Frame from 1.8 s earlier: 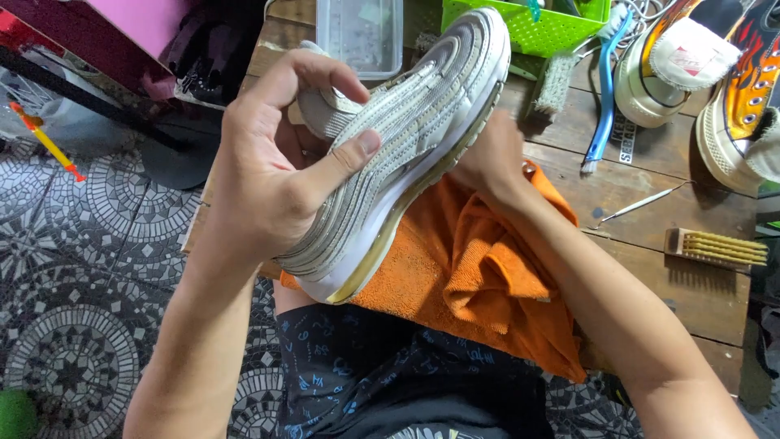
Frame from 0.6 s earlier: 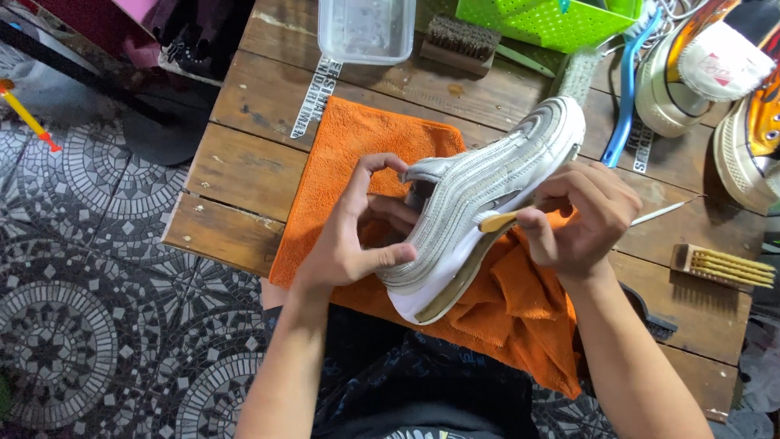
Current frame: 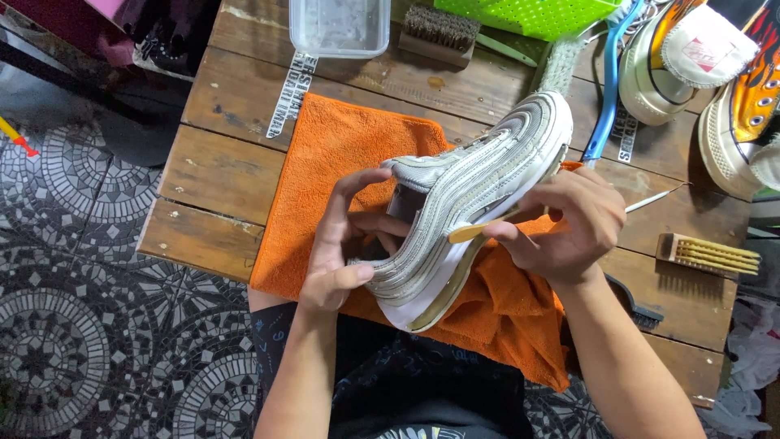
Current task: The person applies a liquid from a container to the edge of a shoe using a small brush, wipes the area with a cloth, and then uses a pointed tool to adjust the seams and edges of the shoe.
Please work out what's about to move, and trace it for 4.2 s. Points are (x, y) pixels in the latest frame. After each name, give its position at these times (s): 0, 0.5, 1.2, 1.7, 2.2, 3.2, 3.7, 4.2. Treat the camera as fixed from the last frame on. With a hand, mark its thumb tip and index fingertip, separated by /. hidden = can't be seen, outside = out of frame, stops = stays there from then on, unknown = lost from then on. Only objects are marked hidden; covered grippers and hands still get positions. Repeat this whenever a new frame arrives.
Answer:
white sneaker: (461, 205) (458, 209) (455, 178) (464, 180) (456, 180) (459, 182) (429, 149) (424, 151)
wooden toothbrush: (502, 223) (484, 236) (468, 267) (507, 241) (472, 271) (562, 202) (546, 198) hidden
crumpled orange wiping cloth: (512, 296) (512, 296) (512, 296) (512, 296) (512, 296) (512, 296) (512, 296) (531, 246)
left hand: (371, 275)/(382, 180) (429, 294)/(405, 219) (454, 293)/(402, 281) (460, 275)/(422, 283) (465, 296)/(396, 294) (457, 265)/(414, 289) (445, 228)/(395, 249) (445, 225)/(394, 244)
right hand: (491, 232)/(522, 210) (474, 244)/(510, 227) (437, 290)/(478, 256) (472, 255)/(526, 230) (442, 288)/(495, 270) (561, 212)/(582, 181) (538, 187)/(561, 198) (607, 146)/(610, 169)

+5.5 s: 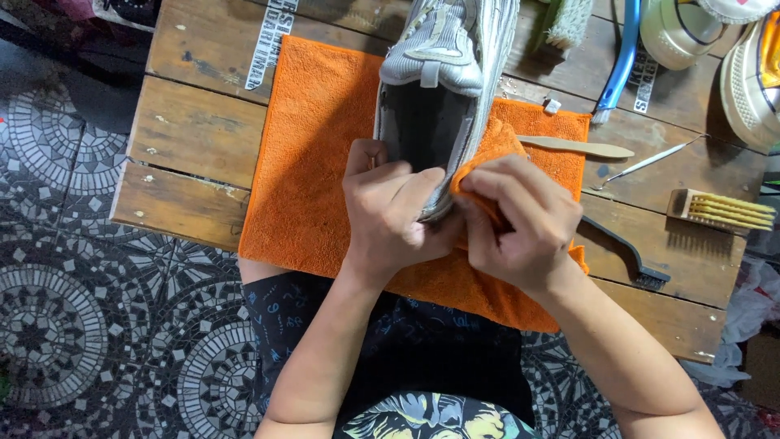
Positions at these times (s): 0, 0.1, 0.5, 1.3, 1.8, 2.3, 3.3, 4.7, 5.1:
white sneaker: (441, 71) (444, 72) (442, 71) (450, 69) (452, 73) (426, 91) (450, 71) (401, 154) (402, 150)
crumpled orange wiping cloth: (490, 177) (497, 180) (495, 174) (487, 179) (486, 184) (485, 175) (493, 159) (482, 196) (475, 197)
left hand: (460, 189)/(426, 208) (467, 176)/(429, 207) (473, 198)/(439, 191) (460, 199)/(444, 185) (455, 197)/(441, 192) (429, 185)/(405, 180) (470, 190)/(443, 179) (435, 214)/(372, 257) (428, 211)/(379, 248)
right hand: (463, 185)/(465, 188) (481, 159)/(482, 166) (464, 179)/(461, 185) (459, 176)/(454, 191) (462, 178)/(453, 191) (501, 146)/(504, 143) (466, 159)/(462, 160) (491, 131)/(494, 130) (474, 133)/(471, 135)

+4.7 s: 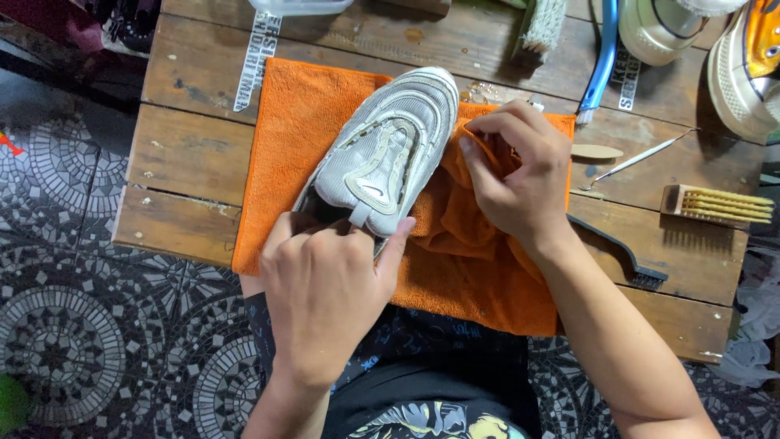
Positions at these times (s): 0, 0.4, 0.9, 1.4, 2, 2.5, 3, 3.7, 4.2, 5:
white sneaker: (378, 165) (379, 161) (381, 163) (377, 162) (375, 157) (346, 141) (360, 154) (359, 155) (359, 152) (363, 150)
wooden toothbrush: (585, 151) (585, 151) (585, 151) (585, 151) (571, 135) (414, 14) outside outside (425, 52) (410, 70)
left hand: (414, 222)/(354, 267) (407, 219)/(361, 258) (405, 220)/(363, 258) (407, 221)/(360, 261) (391, 219)/(339, 249) (371, 200)/(343, 234) (401, 211)/(374, 257) (420, 210)/(384, 251) (407, 206)/(389, 232) (411, 205)/(390, 240)
right hand: (467, 137)/(470, 136) (449, 140)/(448, 143) (451, 139)/(448, 143) (497, 155)/(485, 139) (570, 135)/(566, 127) (485, 31)/(450, 16) (412, 3)/outside (437, 16)/(397, 6) (485, 89)/(474, 85) (458, 99)/(442, 91)

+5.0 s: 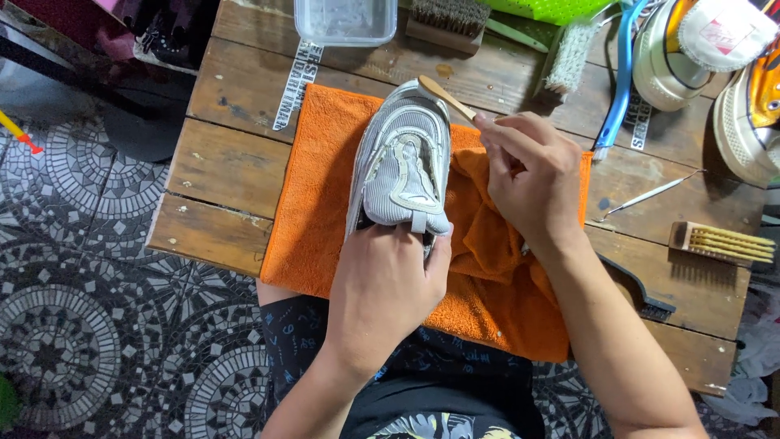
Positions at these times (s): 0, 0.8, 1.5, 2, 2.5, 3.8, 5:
wooden toothbrush: (467, 112) (456, 116) (466, 116) (451, 122) (451, 118) (468, 116) (481, 140)
left hand: (444, 228)/(422, 259) (439, 227)/(422, 248) (439, 226)/(423, 242) (446, 226)/(426, 251) (447, 224)/(427, 270) (445, 232)/(427, 262) (424, 220)/(424, 248)
right hand: (489, 132)/(475, 125) (489, 133)/(461, 130) (501, 134)/(472, 133) (479, 140)/(455, 140) (484, 134)/(458, 132) (490, 138)/(472, 137) (499, 156)/(478, 154)

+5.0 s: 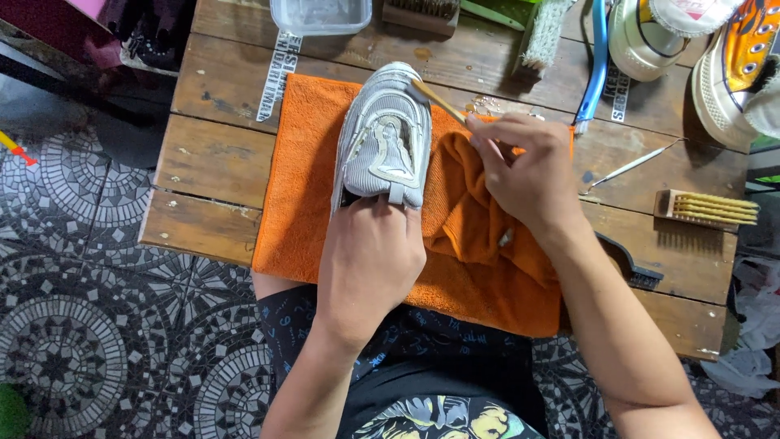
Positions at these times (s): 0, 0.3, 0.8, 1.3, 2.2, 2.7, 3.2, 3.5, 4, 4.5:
wooden toothbrush: (458, 116) (454, 113) (465, 124) (473, 128) (462, 193) (447, 157) (451, 188) (436, 168) (437, 183) (438, 162)
right hand: (477, 132)/(457, 131) (472, 133)/(454, 130) (483, 143)/(467, 135) (482, 151)/(464, 134) (462, 223)/(439, 204) (448, 186)/(427, 167) (452, 226)/(429, 211) (448, 205)/(424, 180) (449, 227)/(428, 202) (447, 195)/(426, 172)

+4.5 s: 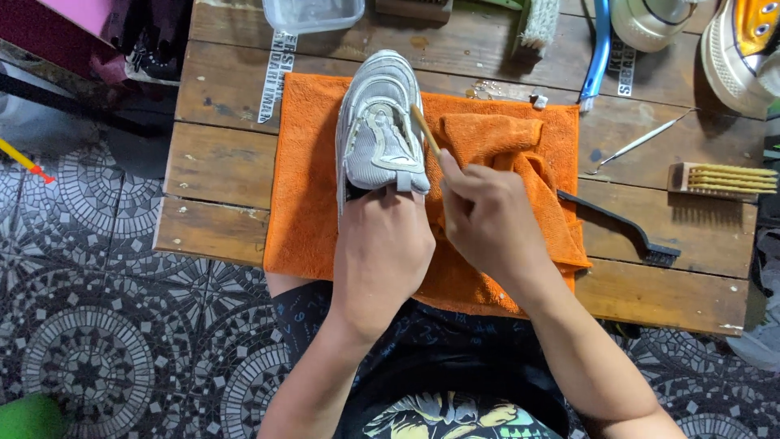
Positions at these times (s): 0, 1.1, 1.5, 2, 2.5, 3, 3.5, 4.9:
white sneaker: (383, 144) (387, 150) (389, 150) (383, 159) (410, 178) (388, 203) (408, 201) (392, 197)
wooden toothbrush: (436, 149) (482, 149) (501, 144) (636, 110) (605, 128) stops
crumpled orange wiping cloth: (509, 165) (509, 165) (509, 165) (509, 165) (505, 192) (489, 183) (485, 188) (486, 178)
left hand: (406, 192)/(415, 217) (410, 191)/(420, 226) (425, 192)/(420, 218) (406, 191)/(388, 176) (397, 202)/(390, 157) (388, 235)/(385, 194) (425, 238)/(421, 219) (424, 230)/(407, 174)
right hand: (451, 184)/(428, 162) (457, 192)/(452, 207) (457, 186)/(443, 185) (642, 133)/(615, 147) (493, 158)/(531, 174) (506, 142)/(514, 131) (463, 151)/(467, 143) (443, 185)/(442, 190)

